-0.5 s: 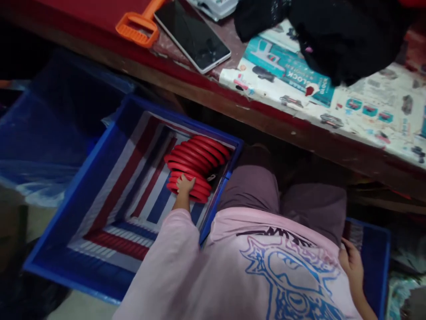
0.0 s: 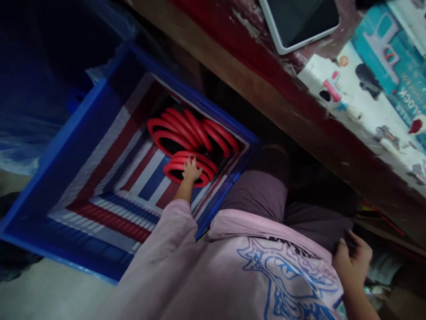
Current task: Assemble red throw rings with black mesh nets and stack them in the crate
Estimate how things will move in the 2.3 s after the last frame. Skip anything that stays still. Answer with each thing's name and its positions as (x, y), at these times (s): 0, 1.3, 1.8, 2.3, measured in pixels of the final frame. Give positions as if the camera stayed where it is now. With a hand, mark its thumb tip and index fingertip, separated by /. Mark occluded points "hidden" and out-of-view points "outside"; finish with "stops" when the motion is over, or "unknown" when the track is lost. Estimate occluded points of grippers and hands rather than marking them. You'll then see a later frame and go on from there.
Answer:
stack of red rings with black mesh: (191, 145) (185, 158) stops
white power bank with cable: hidden (197, 155) (201, 153) (181, 172)
left hand: (202, 167)/(196, 159) (211, 159)/(209, 161) (212, 157)/(209, 158) (206, 167)/(201, 159)

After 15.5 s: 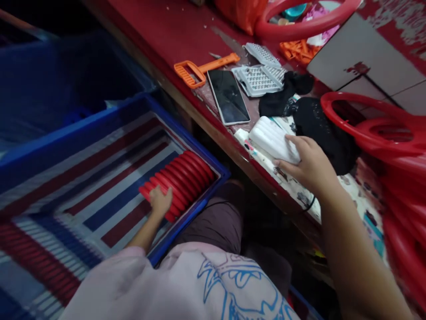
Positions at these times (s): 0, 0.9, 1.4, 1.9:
stack of red rings with black mesh: (178, 184) (188, 184) stops
white power bank with cable: (274, 140) (201, 161) (183, 166) (178, 169)
right hand: (276, 161)/(285, 138) (291, 192)/(303, 169) unknown

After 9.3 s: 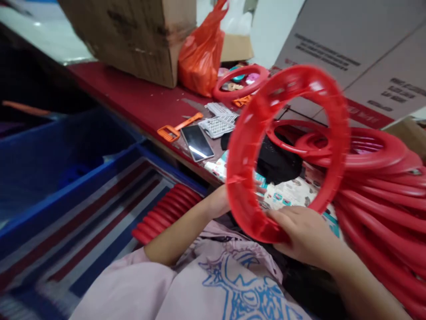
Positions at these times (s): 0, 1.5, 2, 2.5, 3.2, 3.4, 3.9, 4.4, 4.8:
large red plastic ring half: (288, 153) (366, 55) (291, 89) (260, 117) (279, 129) (277, 126) (288, 124) (281, 124) (282, 119)
left hand: (247, 182)/(263, 187) (329, 194)/(313, 197) (338, 139)/(347, 119) (307, 130)/(299, 146) (313, 152)/(308, 149) (303, 153)/(304, 150) (309, 170)/(315, 145) (310, 180)/(308, 149) (307, 178)/(312, 152)
right hand: (273, 233)/(267, 219) outside (308, 171)/(298, 165) (296, 170)/(290, 174) (310, 168)/(305, 173) (306, 166)/(302, 170) (309, 166)/(303, 167) (314, 167)/(307, 170) (311, 167)/(306, 172)

